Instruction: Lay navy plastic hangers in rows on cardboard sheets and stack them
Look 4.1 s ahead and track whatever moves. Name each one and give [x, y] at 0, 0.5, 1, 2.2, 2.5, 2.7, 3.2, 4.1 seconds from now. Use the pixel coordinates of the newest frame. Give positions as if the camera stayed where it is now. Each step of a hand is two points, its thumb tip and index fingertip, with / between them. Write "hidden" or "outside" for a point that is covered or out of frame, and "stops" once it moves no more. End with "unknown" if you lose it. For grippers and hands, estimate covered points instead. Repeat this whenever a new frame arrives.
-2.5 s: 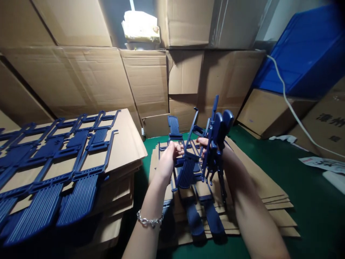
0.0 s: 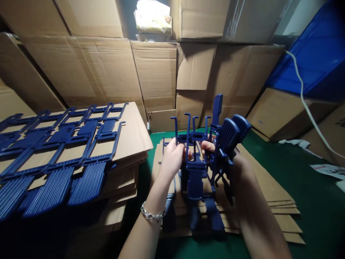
bunch of navy plastic hangers: [210, 158] [207, 156] [209, 153] [210, 146] [211, 152] [203, 156] [206, 155] [200, 156]
left hand: [185, 146]/[187, 145] [184, 136]/[164, 124] [192, 149]/[203, 136] [194, 144]/[189, 127] [204, 147]/[190, 123] [198, 142]/[191, 129] [206, 145]/[208, 148] [196, 142]/[201, 150]
right hand: [202, 144]/[205, 146] [197, 138]/[192, 138] [201, 148]/[203, 151] [214, 132]/[213, 134] unknown

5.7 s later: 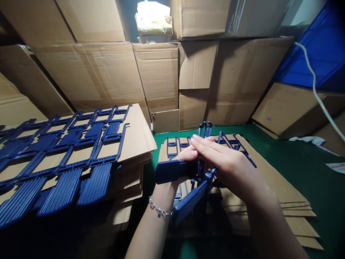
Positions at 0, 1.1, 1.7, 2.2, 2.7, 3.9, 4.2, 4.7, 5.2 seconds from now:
bunch of navy plastic hangers: [198, 169] [200, 170] [195, 165] [196, 167] [197, 160] [206, 149] [207, 151] [204, 153] [205, 169]
left hand: [197, 151]/[206, 143] [201, 153]/[202, 139] [201, 155]/[202, 135] [201, 154]/[200, 133] [201, 146]/[190, 128] [241, 177]/[237, 160] [234, 167]/[238, 160] [226, 163]/[230, 163] [218, 152]/[217, 155]
right hand: [210, 158]/[188, 144] [215, 157]/[191, 148] [229, 148]/[214, 133] [294, 112]/[291, 105] unknown

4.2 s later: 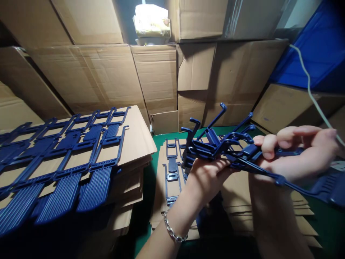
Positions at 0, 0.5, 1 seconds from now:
bunch of navy plastic hangers: [208, 153] [205, 155] [206, 171]
left hand: [235, 168]/[239, 162] [227, 164]/[231, 165] [219, 154]/[218, 156]

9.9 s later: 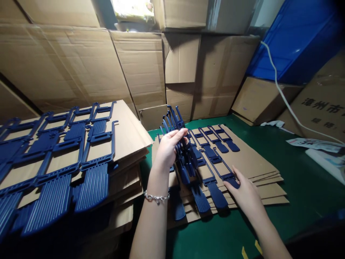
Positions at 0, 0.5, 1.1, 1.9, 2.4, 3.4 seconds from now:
bunch of navy plastic hangers: [183, 151] [191, 154] [192, 151] [176, 150] [195, 153] [184, 151]
navy plastic hanger: hidden hidden [206, 146] [240, 170] stops
left hand: [185, 130]/[187, 131] [189, 130]/[194, 135] [198, 132]/[205, 136] [177, 127]/[183, 127] [205, 139]/[205, 133] [190, 137]/[194, 131]
right hand: [226, 179]/[233, 167] [212, 168]/[214, 156] [205, 157]/[203, 153] [243, 176]/[247, 169] [236, 166]/[238, 158] [246, 163]/[243, 155]

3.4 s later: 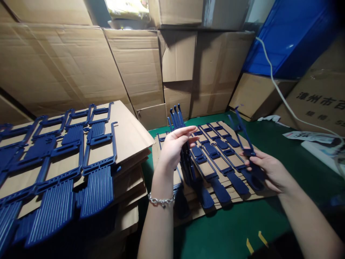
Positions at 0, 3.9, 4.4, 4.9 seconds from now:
bunch of navy plastic hangers: [184, 150] [261, 140] stops
navy plastic hanger: [249, 149] [253, 162] stops
left hand: [192, 135]/[195, 129] [169, 204]/[168, 194] [170, 196]/[165, 186] [173, 197]/[170, 192]
right hand: [247, 159]/[244, 150] [268, 141]/[271, 137] [257, 149]/[255, 148] [257, 150]/[253, 149]

